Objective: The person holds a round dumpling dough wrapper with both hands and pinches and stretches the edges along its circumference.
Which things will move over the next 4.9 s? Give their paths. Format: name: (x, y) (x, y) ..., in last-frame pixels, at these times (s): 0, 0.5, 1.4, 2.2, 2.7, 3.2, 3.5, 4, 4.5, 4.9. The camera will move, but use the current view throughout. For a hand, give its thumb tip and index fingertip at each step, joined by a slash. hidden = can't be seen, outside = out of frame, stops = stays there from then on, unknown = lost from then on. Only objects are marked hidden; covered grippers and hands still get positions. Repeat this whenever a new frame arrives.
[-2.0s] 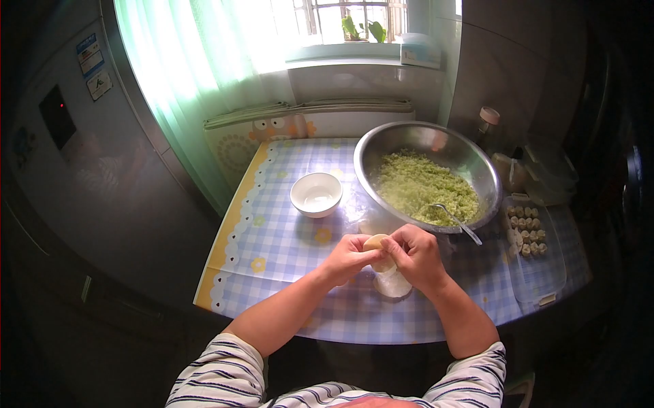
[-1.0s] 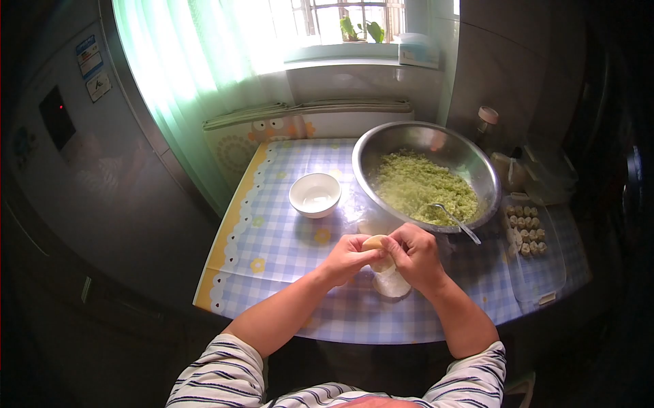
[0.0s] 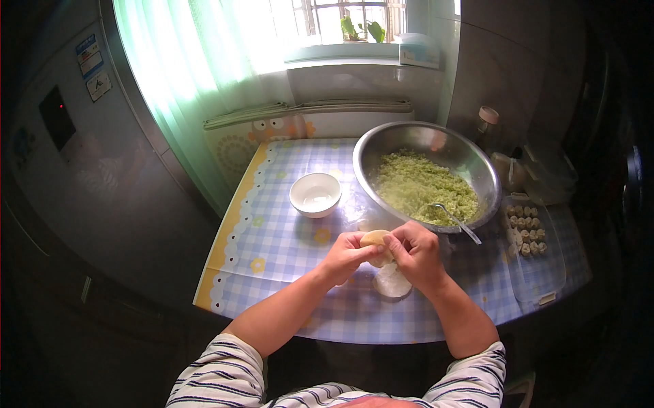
left hand: (381, 247)/(388, 243) (382, 252)/(389, 247) (383, 254)/(391, 250) (380, 251)/(386, 247) (379, 249)/(382, 247) (341, 312)/(384, 302) unknown
right hand: (389, 239)/(394, 241) (389, 241)/(394, 241) (387, 242)/(394, 244) (384, 241)/(390, 242) (389, 235)/(389, 236) (386, 236)/(386, 235) (386, 235)/(387, 234) (383, 236)/(385, 235) (383, 236)/(378, 237) (381, 238)/(376, 241)

